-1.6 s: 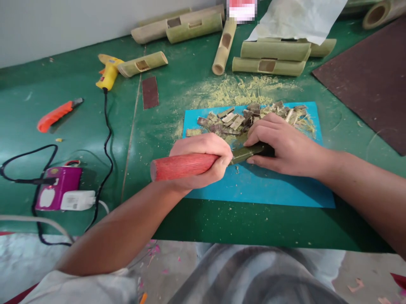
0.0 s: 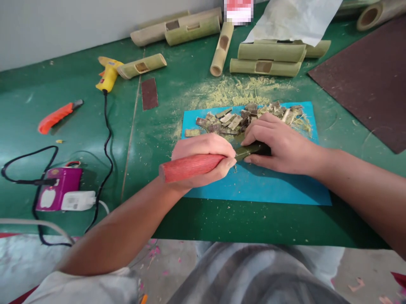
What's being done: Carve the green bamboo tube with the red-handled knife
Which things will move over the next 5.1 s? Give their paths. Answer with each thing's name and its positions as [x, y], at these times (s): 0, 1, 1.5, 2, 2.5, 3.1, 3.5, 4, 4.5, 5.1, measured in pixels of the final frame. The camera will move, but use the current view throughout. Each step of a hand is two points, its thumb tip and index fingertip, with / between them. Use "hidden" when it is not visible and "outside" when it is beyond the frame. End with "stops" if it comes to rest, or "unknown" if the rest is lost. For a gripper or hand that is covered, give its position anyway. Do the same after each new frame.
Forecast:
red-handled carving knife: [199, 164] [202, 171] [184, 172] [208, 164] [213, 166] [215, 167] [205, 177] [214, 169] [218, 166] [199, 174]
dark green bamboo tube: [241, 153] [242, 152] [238, 154] [246, 152] [249, 150] [251, 150] [243, 153] [249, 150] [252, 148] [243, 152]
left hand: [207, 158]/[206, 164] [205, 159]/[208, 169] [196, 159]/[194, 169] [215, 170]/[212, 161] [212, 169]/[216, 160] [213, 167]/[218, 162] [202, 166]/[207, 170] [214, 171]/[217, 163] [216, 168]/[217, 162] [198, 162]/[201, 168]

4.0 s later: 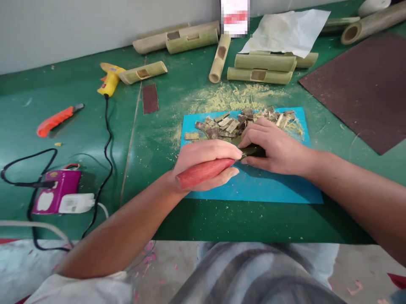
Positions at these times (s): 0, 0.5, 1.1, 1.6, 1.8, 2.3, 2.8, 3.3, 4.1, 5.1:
red-handled carving knife: [211, 170] [214, 167] [197, 175] [206, 167] [208, 173] [208, 171] [209, 146] [223, 181] [215, 130] [189, 130]
dark green bamboo tube: [244, 152] [246, 151] [238, 154] [241, 153] [242, 152] [242, 154] [240, 154] [247, 151] [232, 155] [236, 147]
left hand: [211, 172]/[214, 164] [213, 169]/[214, 163] [196, 163]/[199, 168] [207, 166]/[207, 164] [207, 168]/[209, 165] [207, 166]/[208, 165] [203, 155]/[204, 155] [215, 173]/[217, 166] [204, 145]/[204, 147] [166, 131]/[166, 132]
right hand: [211, 161]/[217, 155] [211, 160]/[216, 155] [211, 161]/[215, 155] [211, 160]/[215, 154] [211, 160]/[214, 154] [211, 159]/[214, 157] [211, 160]/[215, 157] [212, 160]/[212, 157] [209, 162]/[212, 157] [210, 161]/[207, 149]

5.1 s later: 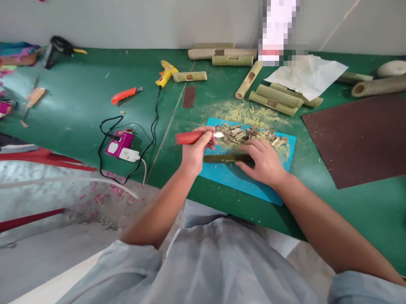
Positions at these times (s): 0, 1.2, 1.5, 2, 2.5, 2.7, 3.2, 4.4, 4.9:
red-handled carving knife: [199, 137] [266, 154] [261, 149] [260, 152] [259, 154] [260, 153] [261, 152] [257, 154] [259, 156]
dark green bamboo tube: [228, 158] [239, 159] [241, 157] [238, 151] stops
left hand: [184, 134]/[184, 134] [191, 161]/[197, 156] [194, 151]/[202, 150] [194, 147]/[203, 147] [198, 153]/[204, 147] stops
right hand: [207, 162]/[208, 153] [220, 150]/[226, 150] [216, 153]/[219, 150] [216, 156]/[217, 154] [214, 158]/[214, 155] [215, 157]/[215, 153] [214, 155]/[215, 151] [213, 157]/[211, 153] [214, 157]/[212, 153]

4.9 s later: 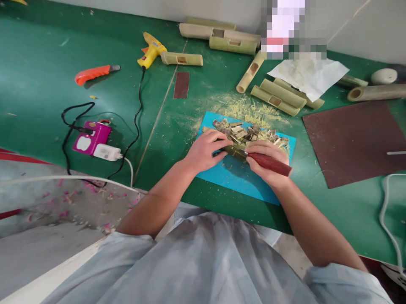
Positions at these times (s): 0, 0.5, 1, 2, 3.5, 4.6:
red-handled carving knife: [265, 161] [262, 162] [262, 162] [262, 163] [262, 162] [282, 169]
right hand: [217, 158]/[215, 155] [215, 160]/[213, 157] [215, 160]/[213, 156] [214, 161]/[212, 158] [213, 160]/[213, 156] [231, 158]/[228, 161]

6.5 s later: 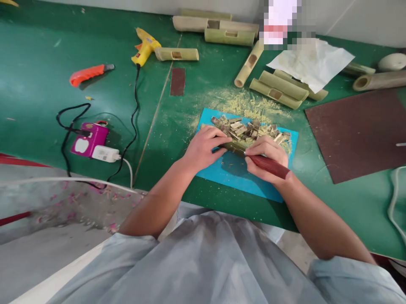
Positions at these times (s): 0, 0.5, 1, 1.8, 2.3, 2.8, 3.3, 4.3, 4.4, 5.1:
red-handled carving knife: [265, 164] [290, 162] [279, 160] [276, 160] [274, 160] [278, 160] [272, 160] [268, 169] [268, 172] [272, 159]
dark green bamboo tube: [239, 148] [241, 149] [240, 147] [239, 147] [239, 147] [238, 147] [238, 147] [240, 151] [238, 149] [218, 142]
left hand: [197, 148]/[202, 143] [197, 148]/[202, 142] [197, 148]/[202, 142] [198, 148]/[202, 142] [197, 148]/[202, 142] [197, 148]/[202, 142] [197, 148]/[202, 142] [206, 164]/[207, 142] [218, 184]/[220, 157] [244, 165]/[245, 154]
right hand: [215, 160]/[216, 159] [232, 155]/[236, 157] [225, 156]/[228, 157] [223, 159]/[226, 159] [222, 159]/[222, 159] [224, 159]/[225, 160] [220, 160]/[218, 159] [217, 166]/[216, 154] [215, 167]/[214, 156] [216, 153]/[219, 157]

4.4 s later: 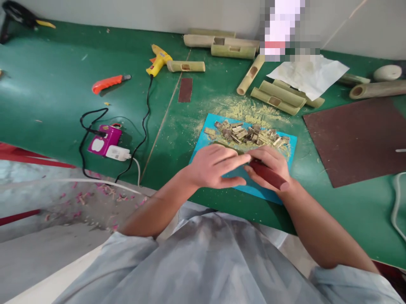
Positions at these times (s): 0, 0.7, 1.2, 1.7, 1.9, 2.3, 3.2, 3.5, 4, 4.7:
red-handled carving knife: [265, 173] [269, 161] [224, 49] [223, 114] [217, 147] [220, 156] [219, 167] [218, 167] [210, 165] [206, 165]
dark green bamboo tube: [237, 151] [219, 145] [236, 152] [235, 158] [236, 160] [238, 163] [240, 163] [240, 164] [236, 164] [232, 164]
left hand: [218, 183]/[220, 158] [242, 165]/[242, 155] [200, 14]/[196, 34] [215, 123]/[210, 111] [203, 153]/[205, 143] [208, 164]/[210, 155] [211, 174]/[214, 164] [210, 167]/[214, 164] [205, 165]/[209, 162] [204, 162]/[206, 163]
right hand: [215, 168]/[214, 157] [217, 156]/[220, 160] [216, 160]/[216, 157] [216, 161]/[213, 157] [216, 162]/[213, 156] [213, 163]/[212, 158] stops

